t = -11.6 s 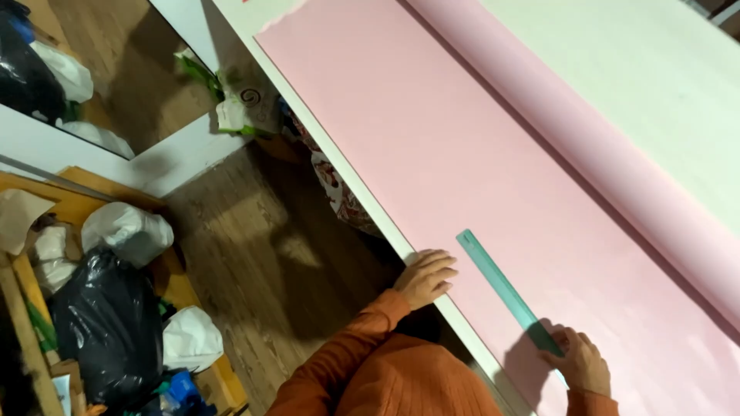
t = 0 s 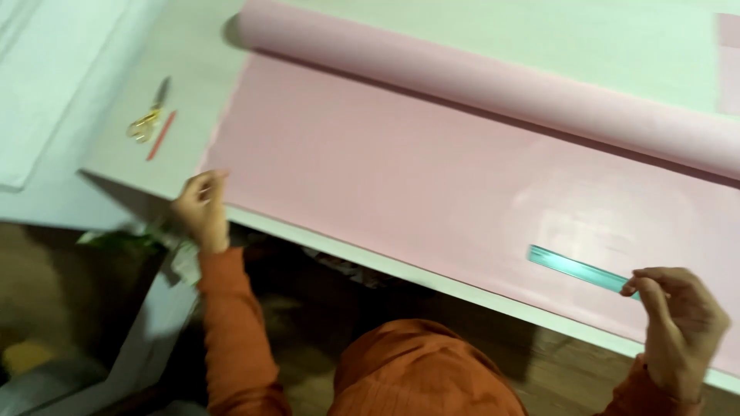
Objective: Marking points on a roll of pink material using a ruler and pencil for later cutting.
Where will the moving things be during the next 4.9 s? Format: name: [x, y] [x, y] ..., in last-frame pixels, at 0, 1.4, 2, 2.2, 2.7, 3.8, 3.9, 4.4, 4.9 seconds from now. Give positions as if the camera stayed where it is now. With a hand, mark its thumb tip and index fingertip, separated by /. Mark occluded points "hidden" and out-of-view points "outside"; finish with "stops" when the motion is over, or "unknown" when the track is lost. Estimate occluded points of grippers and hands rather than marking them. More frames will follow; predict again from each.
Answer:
teal plastic ruler: [613, 282] [613, 282] [613, 282] [646, 282] [698, 299] outside outside outside outside
red pencil: [162, 135] hidden outside outside outside outside outside outside outside
left hand: [222, 174]/[222, 172] [455, 286]/[454, 283] [587, 336]/[588, 296] [627, 332]/[627, 289] [732, 319]/[729, 281] outside outside outside outside
right hand: [644, 280]/[640, 281] [456, 294]/[459, 284] outside/[631, 407] outside outside outside outside outside outside

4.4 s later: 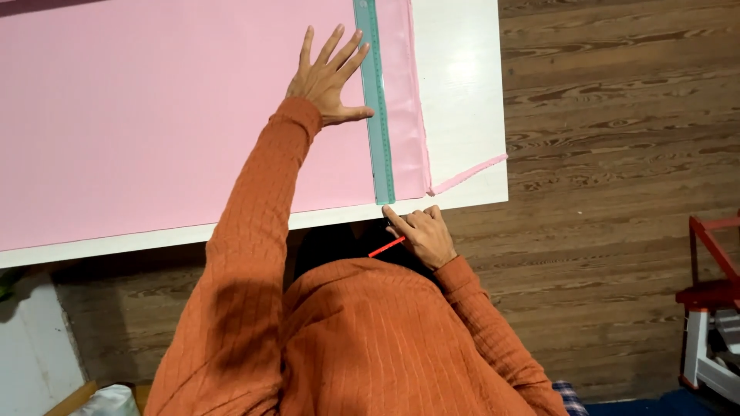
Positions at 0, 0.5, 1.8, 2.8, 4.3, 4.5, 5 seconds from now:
teal plastic ruler: [375, 98] [379, 96] [381, 111] [376, 111] [303, 140] [260, 152] [231, 121]
red pencil: [388, 246] [395, 238] [437, 66] [389, 21] [483, 204] [417, 241] [281, 255]
left hand: [376, 120]/[368, 46] [377, 120]/[370, 45] [371, 123]/[366, 55] [366, 120]/[362, 57] [296, 157]/[282, 91] [257, 174]/[240, 107] [212, 151]/[194, 78]
right hand: [391, 228]/[386, 206] [395, 221]/[390, 197] [405, 75]/[399, 94] [374, 1]/[383, 8] [471, 168]/[468, 166] [396, 212]/[401, 207] [250, 239]/[266, 215]

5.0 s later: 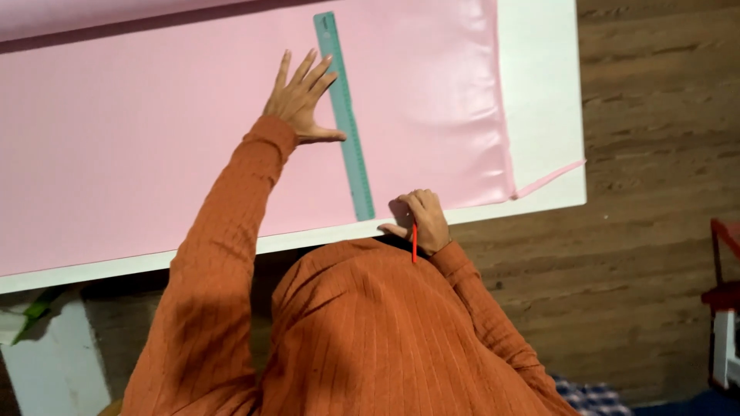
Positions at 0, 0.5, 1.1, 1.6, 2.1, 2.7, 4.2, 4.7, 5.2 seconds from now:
teal plastic ruler: [345, 117] [343, 114] [345, 111] [345, 116] [347, 119] [348, 112] [324, 144] [239, 150] [203, 127]
red pencil: [415, 239] [394, 231] [400, 233] [428, 121] [371, 53] [369, 49] [471, 206] [352, 243] [253, 246]
left hand: [344, 142]/[334, 74] [342, 141]/[337, 69] [343, 140]/[338, 66] [343, 144]/[339, 76] [344, 144]/[344, 85] [344, 143]/[346, 83] [323, 166]/[312, 99] [237, 172]/[225, 108] [202, 158]/[196, 89]
right hand: [382, 225]/[400, 202] [363, 216]/[387, 196] [371, 215]/[393, 194] [414, 99]/[420, 93] [353, 31]/[361, 37] [352, 27]/[359, 36] [453, 182]/[456, 179] [334, 220]/[332, 212] [231, 234]/[252, 213]

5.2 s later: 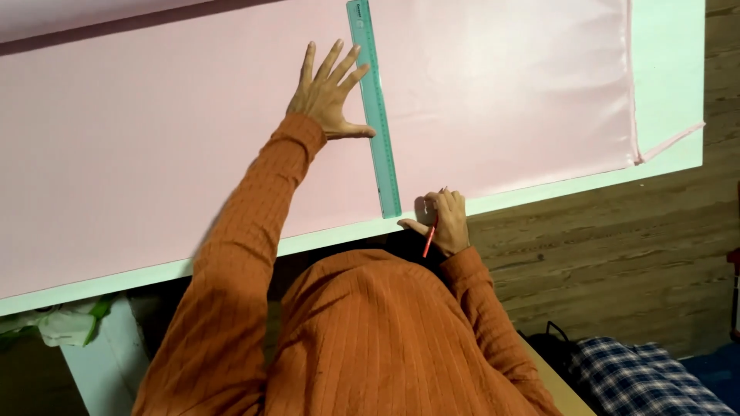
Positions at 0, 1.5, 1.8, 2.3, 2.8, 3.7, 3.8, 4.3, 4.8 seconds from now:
teal plastic ruler: [375, 109] [380, 118] [381, 113] [381, 112] [383, 110] [390, 135] [387, 138] [288, 162] [240, 147]
red pencil: [431, 233] [408, 45] [405, 50] [402, 49] [403, 49] [499, 176] [499, 192] [354, 258] [292, 259]
left hand: [374, 142]/[367, 66] [379, 147]/[374, 82] [380, 147]/[377, 85] [380, 146]/[376, 83] [382, 144]/[377, 81] [388, 160]/[383, 91] [386, 164]/[381, 94] [287, 186]/[279, 119] [238, 177]/[232, 109]
right hand: [401, 222]/[427, 199] [393, 31]/[402, 34] [391, 33]/[401, 40] [389, 31]/[399, 38] [391, 29]/[402, 39] [482, 150]/[484, 145] [483, 163]/[480, 157] [329, 254]/[333, 226] [268, 249]/[289, 226]

